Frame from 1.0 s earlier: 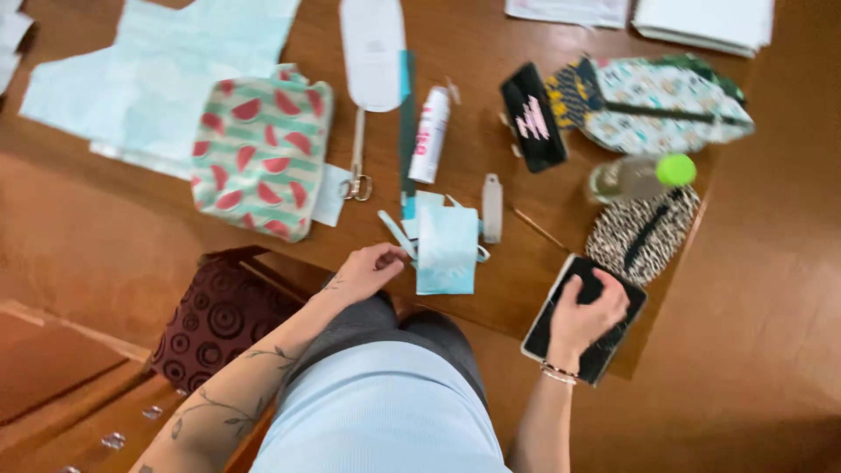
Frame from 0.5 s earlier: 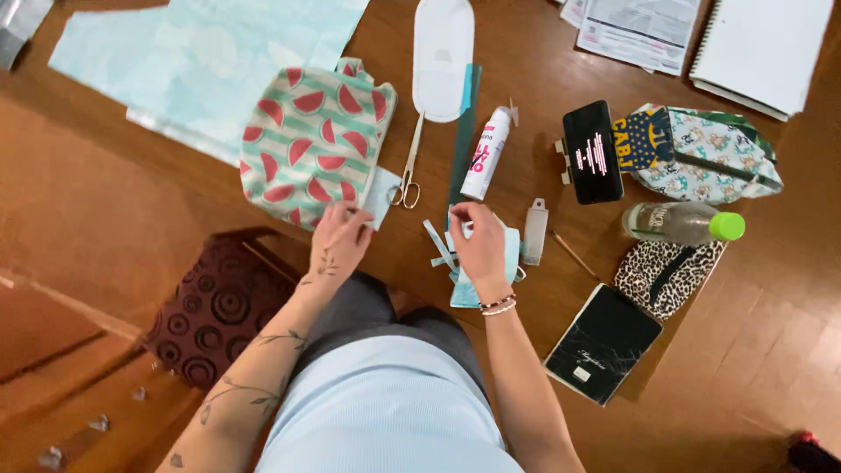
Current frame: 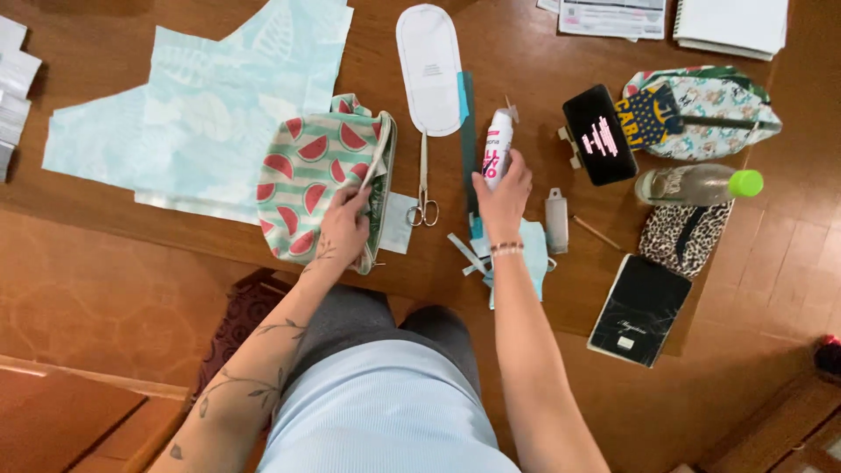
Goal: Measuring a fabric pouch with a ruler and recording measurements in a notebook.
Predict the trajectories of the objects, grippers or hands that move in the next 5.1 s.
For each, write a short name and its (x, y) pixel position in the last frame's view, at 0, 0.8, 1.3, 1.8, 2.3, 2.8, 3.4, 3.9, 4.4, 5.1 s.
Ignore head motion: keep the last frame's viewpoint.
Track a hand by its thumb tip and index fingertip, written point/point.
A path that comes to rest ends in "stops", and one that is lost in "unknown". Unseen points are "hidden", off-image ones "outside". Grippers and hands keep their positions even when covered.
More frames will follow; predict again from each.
watermelon-print fabric pouch: (323, 184) (312, 173) (325, 173) (324, 172) (304, 160) (320, 231) outside outside outside hidden
left hand: (363, 215)/(371, 190) (360, 235)/(363, 183) (370, 274)/(372, 259) (373, 266)/(361, 255) (291, 253)/(282, 245) (216, 266)/(208, 245) (580, 403)/(594, 385) outside (576, 462)/(571, 455) (512, 409)/(505, 392)
right hand: (475, 177)/(513, 151) (362, 207)/(354, 197) (380, 272)/(388, 263) (393, 250)/(387, 240) (393, 100)/(387, 101) (428, 244)/(452, 196) outside outside outside (539, 376)/(536, 373)

